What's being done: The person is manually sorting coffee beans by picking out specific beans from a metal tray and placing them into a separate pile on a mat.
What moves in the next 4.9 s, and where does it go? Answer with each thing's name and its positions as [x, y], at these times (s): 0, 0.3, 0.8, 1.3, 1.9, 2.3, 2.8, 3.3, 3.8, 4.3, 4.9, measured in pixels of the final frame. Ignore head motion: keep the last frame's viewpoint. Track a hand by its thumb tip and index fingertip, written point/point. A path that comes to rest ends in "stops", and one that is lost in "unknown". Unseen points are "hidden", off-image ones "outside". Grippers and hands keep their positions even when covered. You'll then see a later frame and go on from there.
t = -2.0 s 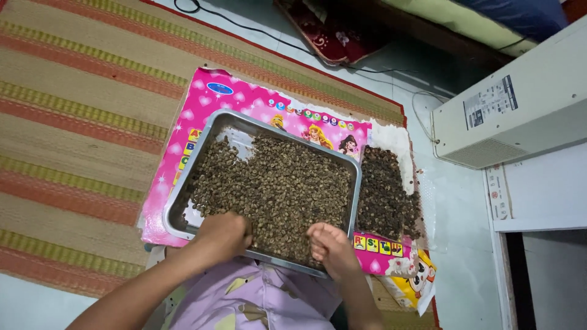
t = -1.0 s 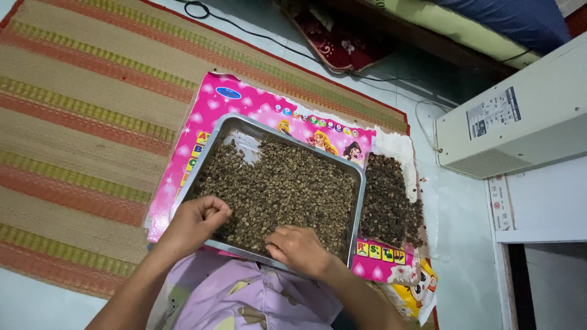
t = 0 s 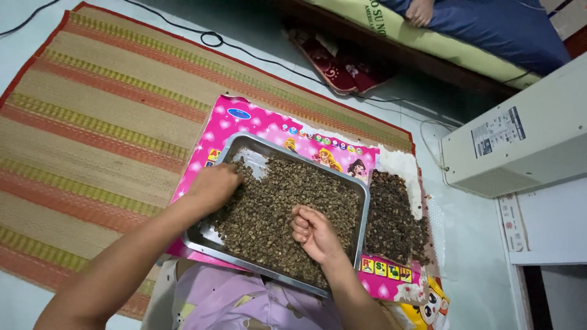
left hand: [229, 181]/[236, 183] [234, 184]/[232, 183] [204, 173]/[214, 173] [217, 175]/[221, 175] [235, 181]/[231, 178] [230, 184]/[227, 181] [235, 180]/[234, 184] [223, 160]/[223, 164] [215, 169]/[220, 170] [243, 163]/[245, 162] [245, 169]/[242, 164]
right hand: [301, 211]/[294, 209] [301, 210]/[293, 209] [252, 185]/[244, 182] [245, 184]/[245, 179] [253, 181]/[251, 180] [250, 185]/[253, 182] [296, 167]/[288, 166] [258, 180]/[254, 179] [253, 179]/[256, 181] [289, 174]/[292, 175] [297, 193]/[295, 187]

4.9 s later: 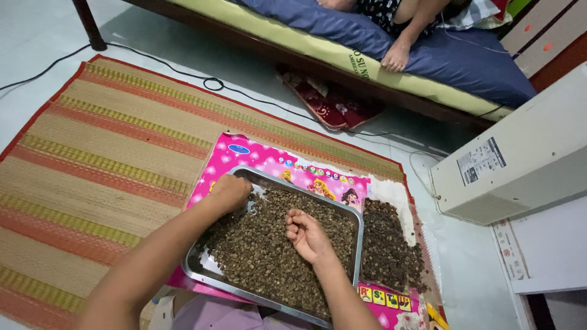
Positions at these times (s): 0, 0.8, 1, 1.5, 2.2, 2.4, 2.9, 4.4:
left hand: [242, 197]/[239, 192] [303, 234]/[309, 225] [240, 196]/[247, 188] [240, 192]/[239, 188] [285, 224]/[289, 224] [316, 256]/[315, 253] [246, 204]/[244, 185] [224, 224]/[228, 221]
right hand: [293, 219]/[291, 212] [339, 223]/[335, 214] [371, 229]/[371, 221] [377, 254]/[377, 244] [353, 242]/[347, 231] [328, 255]/[318, 252] [368, 237]/[375, 222] [314, 234]/[304, 219]

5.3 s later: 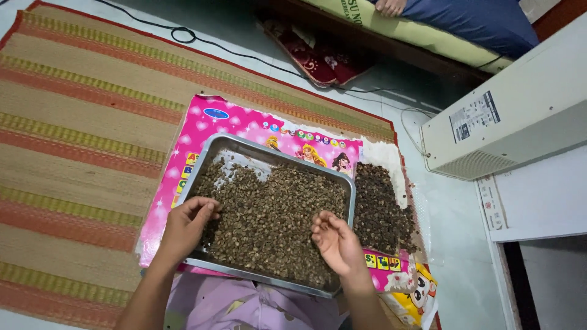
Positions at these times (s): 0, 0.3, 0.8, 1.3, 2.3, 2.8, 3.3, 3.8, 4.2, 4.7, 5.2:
left hand: [211, 208]/[218, 208] [211, 208]/[218, 209] [211, 209]/[218, 209] [211, 208]/[216, 204] [216, 208]/[220, 201] [243, 210]/[245, 209] [224, 217]/[220, 214] [197, 210]/[205, 203] [229, 225]/[226, 217] [228, 216]/[226, 214] [198, 214]/[205, 223]
right hand: [331, 220]/[324, 215] [302, 234]/[299, 226] [321, 224]/[315, 214] [310, 226]/[307, 226] [315, 236]/[310, 223] [317, 246]/[314, 236] [290, 237]/[285, 230] [285, 228]/[282, 229] [304, 226]/[297, 225] [262, 226]/[257, 220] [258, 209]/[257, 212]

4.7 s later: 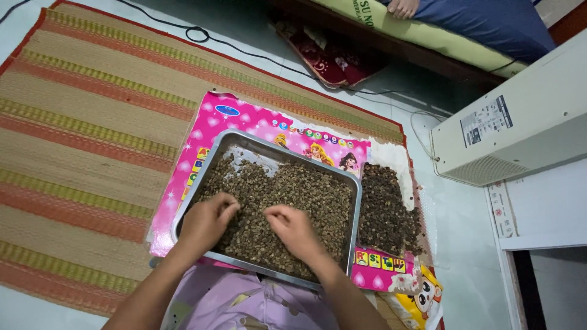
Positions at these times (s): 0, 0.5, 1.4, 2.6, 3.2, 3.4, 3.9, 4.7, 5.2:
left hand: [237, 209]/[234, 207] [208, 205]/[214, 215] [233, 217]/[239, 220] [251, 232]/[255, 227] [283, 252]/[281, 251] [276, 251]/[277, 249] [250, 208]/[247, 222] [277, 189]/[284, 197] [293, 194]/[297, 195]
right hand: [269, 220]/[265, 213] [266, 203]/[265, 206] [292, 248]/[288, 237] [285, 251]/[284, 252] [325, 243]/[317, 239] [302, 253]/[298, 242] [325, 233]/[318, 224] [331, 203]/[321, 201] [338, 200]/[333, 199]

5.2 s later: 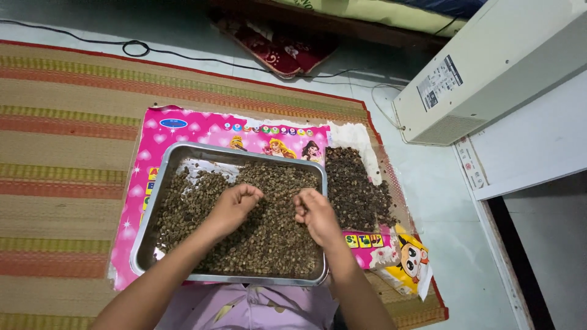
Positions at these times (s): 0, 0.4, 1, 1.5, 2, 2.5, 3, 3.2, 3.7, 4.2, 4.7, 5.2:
left hand: [256, 197]/[262, 197] [274, 198]/[274, 196] [279, 203]/[279, 201] [253, 210]/[251, 211] [251, 172]/[253, 171] [252, 172]/[252, 171] [256, 185]/[253, 186] [254, 172]/[257, 174] [280, 192]/[297, 188] [238, 170]/[235, 167] [248, 183]/[251, 197] [181, 233]/[190, 225]
right hand: [305, 194]/[299, 194] [287, 211]/[287, 203] [306, 194]/[298, 194] [287, 205]/[288, 205] [291, 189]/[288, 185] [274, 179]/[274, 177] [311, 183]/[307, 182] [314, 180]/[297, 178] [320, 189]/[310, 188] [309, 191]/[308, 175] [254, 194]/[248, 189] [290, 253]/[282, 249]

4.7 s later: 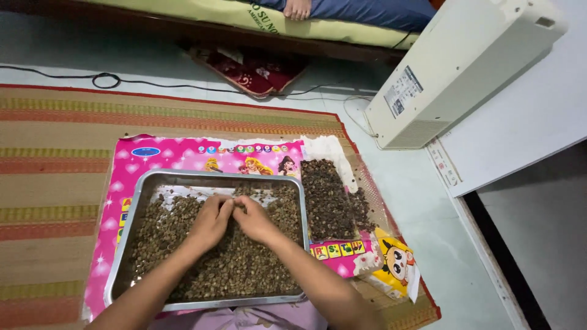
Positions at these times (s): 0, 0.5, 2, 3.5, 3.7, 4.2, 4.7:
left hand: [227, 199]/[233, 213] [162, 257]/[171, 247] [191, 268]/[188, 254] [188, 266]/[190, 257] [199, 269]/[201, 259] [264, 262]/[267, 246] [222, 249]/[222, 244]
right hand: [235, 209]/[229, 205] [275, 264]/[267, 261] [225, 266]/[215, 260] [295, 254]/[289, 252] [275, 261]/[272, 245] [298, 249]/[296, 246] [268, 260]/[267, 251]

